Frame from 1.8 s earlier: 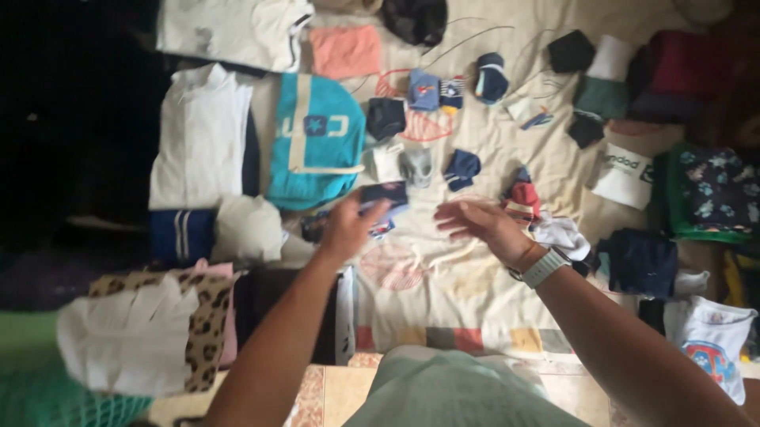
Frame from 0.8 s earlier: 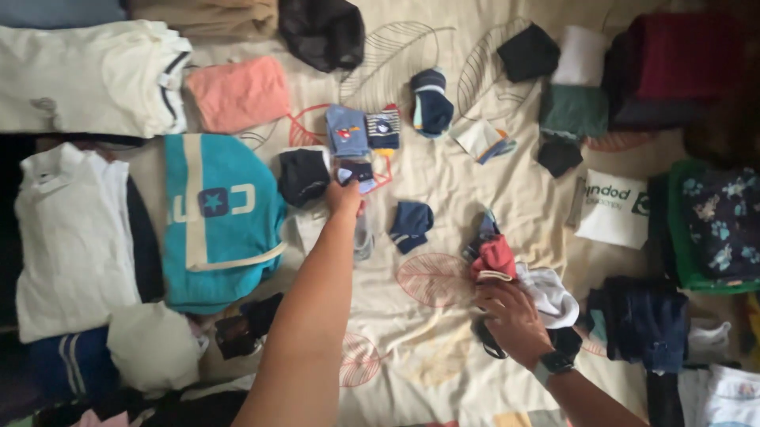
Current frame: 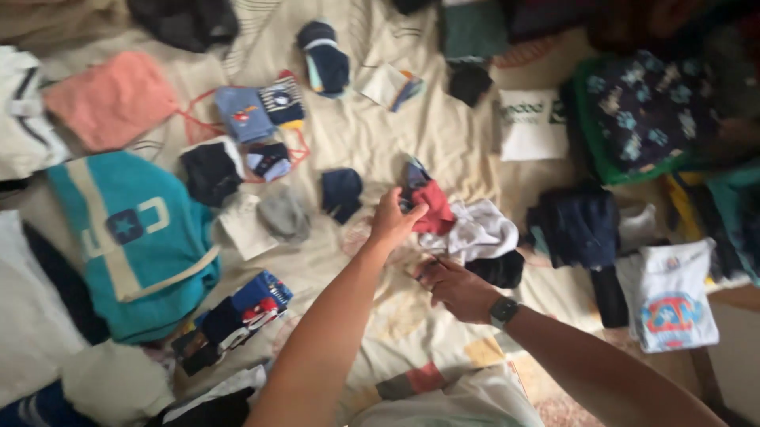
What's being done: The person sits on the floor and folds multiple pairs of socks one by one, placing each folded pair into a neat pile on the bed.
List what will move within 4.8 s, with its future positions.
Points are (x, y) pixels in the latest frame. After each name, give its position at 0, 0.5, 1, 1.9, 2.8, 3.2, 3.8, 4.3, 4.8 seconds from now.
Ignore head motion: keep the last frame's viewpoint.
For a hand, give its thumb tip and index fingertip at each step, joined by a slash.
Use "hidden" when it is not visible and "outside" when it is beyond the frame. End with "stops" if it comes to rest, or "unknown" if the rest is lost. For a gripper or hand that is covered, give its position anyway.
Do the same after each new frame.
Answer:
red sock: (433, 209) (395, 186) (395, 186) (395, 186) hidden hidden hidden hidden hidden
blue patterned sock: (413, 180) (360, 179) stops
white socks: (477, 230) (477, 230) (449, 215) (440, 146) (403, 176) (410, 177) (423, 173) stops
black garment with straps: (494, 269) (490, 272) (474, 255) (438, 147) (440, 147) (444, 149) (454, 139) stops
beige sock with red and navy stripes: (425, 270) (442, 265) (411, 262) (390, 268) (372, 222) (397, 230) stops
navy sock with pale stripes: (323, 58) (323, 58) (323, 58) (323, 58) (323, 58) (323, 58) (358, 164) (449, 312) (433, 327)
left hand: (425, 206)/(400, 186) (417, 241)/(410, 236) (412, 242)/(415, 230) (380, 256)/(381, 245) (358, 198)/(355, 193) (341, 113)/(322, 103) (353, 162)/(359, 159) (435, 328)/(428, 295) (391, 316)/(407, 310)
right hand: (449, 305)/(437, 311) (513, 261)/(533, 250) (515, 255)/(505, 245) (476, 165)/(468, 162) (425, 181)/(436, 169) (426, 183)/(432, 171) (456, 169)/(453, 159) (444, 306)/(435, 279) (474, 379)/(451, 339)

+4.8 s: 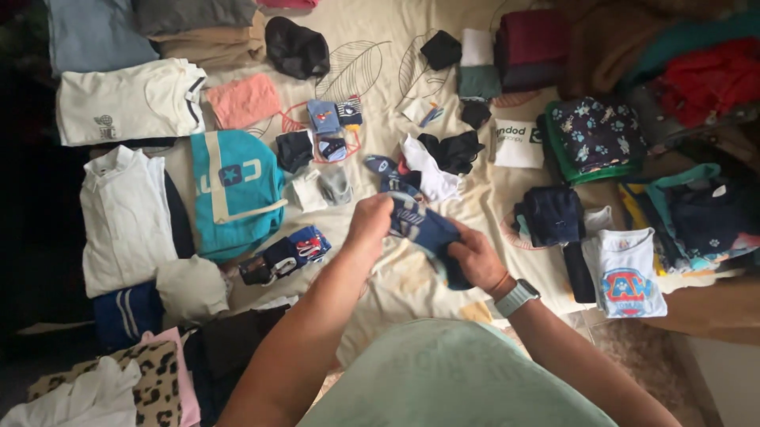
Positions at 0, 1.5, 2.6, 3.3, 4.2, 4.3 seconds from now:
mint sock with red cuff: hidden (378, 248) (360, 276) (398, 256) (414, 279) (414, 281)
navy sock with pale stripes: (425, 231) (485, 247) (452, 160) (464, 242) stops
navy sock with pale stripes: hidden (475, 265) (442, 269) stops
left hand: (397, 199)/(408, 201) (359, 239)/(362, 238) (343, 270)/(341, 255) (371, 240)/(378, 239) (410, 243)/(416, 210) (409, 247)/(411, 208)
right hand: (451, 250)/(437, 224) (476, 242)/(469, 246) (471, 171)/(465, 170) (449, 249)/(442, 230) (430, 291)/(446, 253) (430, 293)/(442, 255)

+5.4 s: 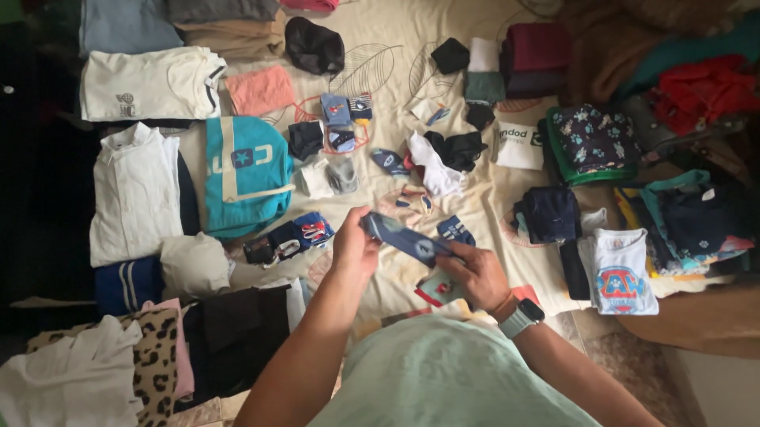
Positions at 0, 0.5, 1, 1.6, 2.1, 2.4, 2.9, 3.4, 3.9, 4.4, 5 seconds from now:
white socks: (435, 167) (435, 167) (435, 167) (435, 167) (435, 167) (435, 167) (435, 167) (430, 177) (459, 92) (452, 147) (480, 189)
black garment with straps: (457, 149) (457, 149) (457, 149) (457, 149) (457, 149) (457, 149) (457, 149) (457, 149) (457, 149) (463, 132) (467, 165)
mint sock with red cuff: (441, 287) (453, 293) (471, 307) (513, 280) (475, 240) (448, 254) (497, 247) (518, 245) (536, 226) (536, 226) (538, 263)
blue patterned sock: (404, 240) (451, 267) (452, 275) (417, 182) (403, 170) stops
navy sock with red stripes: hidden hidden hidden hidden (478, 188) (455, 220) (505, 227) hidden hidden hidden hidden
left hand: (363, 207)/(367, 213) (454, 263)/(453, 254) (447, 257)/(452, 255) (415, 198)/(411, 204) (470, 208)/(474, 211) (448, 201)/(471, 205) (476, 227)/(481, 223) (430, 185)/(423, 176) (447, 82)/(439, 85) (438, 134)/(444, 133) (480, 196)/(481, 191)
right hand: (443, 265)/(440, 260) (465, 267)/(459, 254) (474, 278)/(467, 276) (531, 259)/(515, 268) (515, 233)/(484, 221) (459, 266)/(458, 235) (471, 268)/(478, 235) (546, 228)/(522, 219) (554, 216)/(535, 215) (546, 226)/(543, 213) (560, 253)/(542, 249)

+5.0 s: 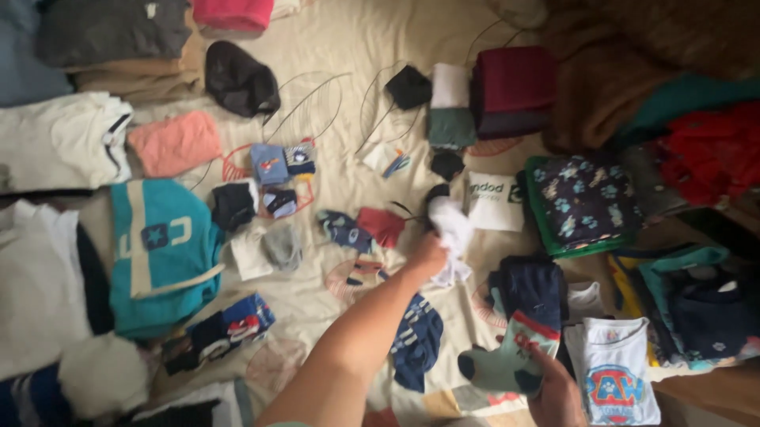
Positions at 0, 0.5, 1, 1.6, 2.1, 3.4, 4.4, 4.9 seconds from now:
white socks: (450, 237) (477, 250) (477, 206) stops
black garment with straps: (437, 202) (460, 210) (454, 160) stops
beige sock with red and navy stripes: (367, 274) (367, 274) (368, 258) (371, 295) (351, 336) hidden hidden hidden
mint sock with red cuff: (511, 358) (501, 320) (494, 338) (460, 325) (447, 338) (355, 310) (338, 282) (373, 264)
navy sock with red stripes: hidden hidden hidden (497, 292) (492, 331) hidden (434, 312) (467, 296)
cream sock with blue cuff: hidden hidden hidden hidden hidden (459, 361) (463, 317) (496, 294)
left hand: (449, 248)/(451, 239) (462, 245)/(468, 235) (357, 243)/(333, 238) (358, 290)/(364, 279) (311, 339)/(328, 320) (342, 380)/(343, 358) (320, 288)/(324, 281) (366, 209)/(364, 205)
right hand: (537, 349)/(516, 338) (512, 330)/(515, 316) (504, 341)/(496, 325) (508, 315)/(461, 293) (504, 365)/(453, 332) (488, 365)/(445, 337) (494, 307)/(463, 295) (517, 314)/(511, 277)

